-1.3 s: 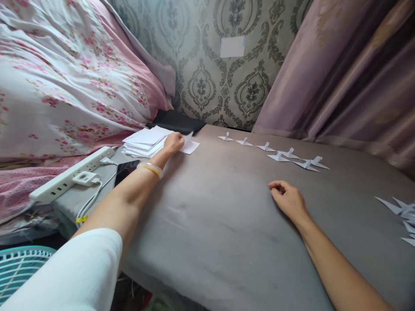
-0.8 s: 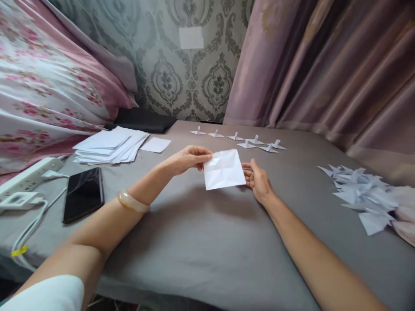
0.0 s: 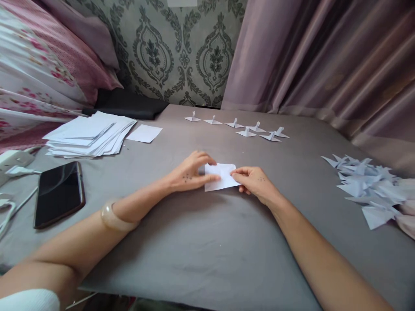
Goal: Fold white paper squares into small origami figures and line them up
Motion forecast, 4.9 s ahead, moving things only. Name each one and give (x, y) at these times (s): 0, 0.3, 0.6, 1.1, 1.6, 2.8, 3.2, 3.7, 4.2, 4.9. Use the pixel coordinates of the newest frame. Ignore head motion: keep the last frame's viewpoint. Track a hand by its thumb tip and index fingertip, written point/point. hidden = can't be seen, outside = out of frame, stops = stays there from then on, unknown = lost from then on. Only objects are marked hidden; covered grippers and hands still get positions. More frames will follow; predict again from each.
white paper square: (221, 176) (224, 174) (224, 171) (221, 170) (222, 171) (226, 168) (221, 164) (222, 163) (227, 164) (223, 172)
left hand: (218, 178)/(216, 166) (215, 187)/(215, 181) (215, 174)/(207, 181) (212, 171)/(205, 177) (209, 172)/(208, 168) (224, 164)/(224, 167) (219, 164)/(218, 165) (221, 163)/(221, 161) (223, 166)/(227, 162) (223, 165)/(224, 169)
right hand: (233, 177)/(231, 177) (233, 173)/(234, 179) (234, 180)/(239, 183) (233, 171)/(239, 178) (234, 172)/(240, 178) (226, 166)/(225, 167) (235, 173)/(227, 159) (224, 174)/(222, 174) (227, 167)/(230, 166) (227, 166)/(229, 164)

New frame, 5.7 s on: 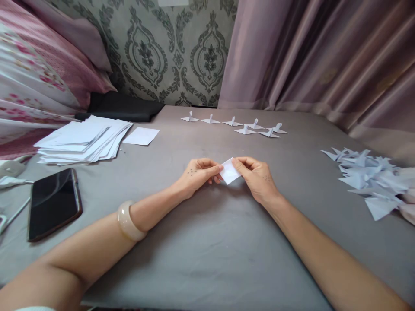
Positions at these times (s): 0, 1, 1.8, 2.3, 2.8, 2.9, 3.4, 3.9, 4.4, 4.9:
white paper square: (230, 171) (223, 171) (222, 169) (222, 169) (223, 168) (223, 168) (223, 169) (223, 169) (225, 170) (221, 169)
left hand: (225, 168)/(223, 174) (217, 173)/(220, 175) (216, 169)/(216, 174) (217, 168)/(214, 173) (218, 168)/(212, 173) (219, 168)/(212, 173) (219, 168)/(211, 173) (219, 168)/(210, 172) (220, 166)/(221, 171) (217, 169)/(216, 168)
right hand: (232, 160)/(231, 163) (233, 172)/(228, 171) (228, 169)/(230, 175) (229, 169)/(231, 175) (229, 169)/(231, 176) (229, 169)/(231, 176) (229, 170)/(231, 176) (230, 170)/(233, 176) (237, 169)/(237, 168) (225, 172)/(224, 168)

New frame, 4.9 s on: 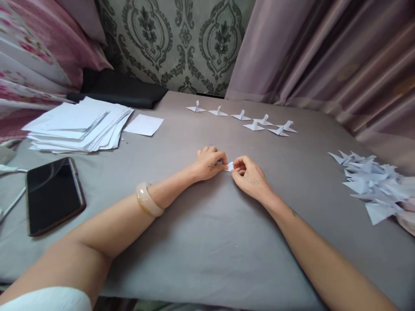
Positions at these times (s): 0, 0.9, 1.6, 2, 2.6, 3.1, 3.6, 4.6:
white paper square: (230, 167) (226, 167) (235, 157) (233, 153) (241, 151) (237, 156) (234, 156) (226, 152)
left hand: (226, 167)/(224, 166) (220, 166)/(220, 166) (233, 157)/(229, 158) (236, 150)/(232, 152) (235, 152)/(231, 144) (237, 149)/(236, 149) (234, 150)/(235, 151) (232, 151)/(227, 159)
right hand: (235, 171)/(234, 166) (229, 175)/(232, 170) (234, 164)/(234, 159) (237, 153)/(233, 152) (243, 152)/(240, 155) (233, 157)/(242, 166) (245, 155)/(244, 155) (234, 154)/(234, 151)

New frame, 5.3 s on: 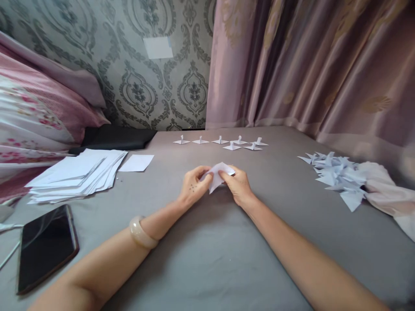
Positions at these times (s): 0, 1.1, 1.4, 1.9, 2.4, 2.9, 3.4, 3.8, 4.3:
white paper square: (219, 175) (211, 180) (210, 182) (211, 181) (212, 177) stops
left hand: (214, 175)/(215, 172) (205, 176)/(196, 166) (201, 178)/(196, 165) (214, 199)/(213, 187) (211, 187)/(210, 188) (213, 185)/(212, 190) (213, 185)/(210, 190) stops
right hand: (218, 171)/(218, 168) (221, 177)/(222, 168) (222, 179)/(217, 176) (221, 193)/(218, 195) (223, 189)/(220, 189) (226, 186)/(222, 190) (225, 186)/(223, 188) stops

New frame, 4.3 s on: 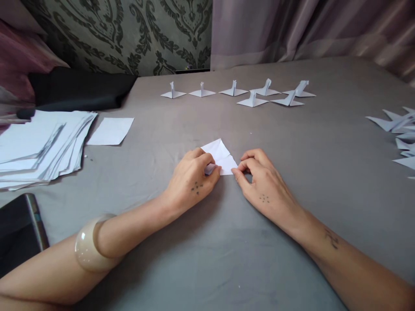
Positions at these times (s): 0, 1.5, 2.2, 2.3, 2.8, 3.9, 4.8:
left hand: (217, 168)/(212, 174) (207, 175)/(204, 179) (216, 173)/(218, 174) (216, 176)/(221, 177) (216, 185)/(218, 184) (222, 192)/(234, 178) (212, 188)/(220, 183)
right hand: (237, 170)/(238, 175) (242, 188)/(219, 179) (241, 190)/(218, 181) (241, 190)/(218, 181) (237, 174)/(237, 181) (248, 172)/(248, 173) (235, 188)/(218, 181)

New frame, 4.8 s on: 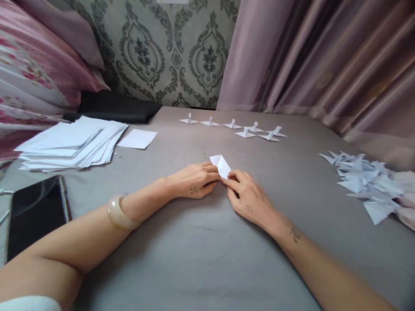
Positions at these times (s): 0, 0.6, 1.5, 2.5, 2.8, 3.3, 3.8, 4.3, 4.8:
left hand: (217, 184)/(222, 183) (219, 181)/(221, 183) (211, 162)/(209, 147) (221, 181)/(213, 184) (216, 180)/(210, 185) (218, 181)/(218, 181) (218, 176)/(212, 181) (218, 174)/(214, 177) (218, 175)/(215, 176)
right hand: (232, 187)/(220, 183) (237, 173)/(236, 172) (239, 166)/(234, 161) (235, 178)/(228, 175) (233, 184)/(229, 183) (232, 180)/(227, 177) (232, 178)/(230, 180) (231, 177)/(232, 180) (237, 177)/(227, 177)

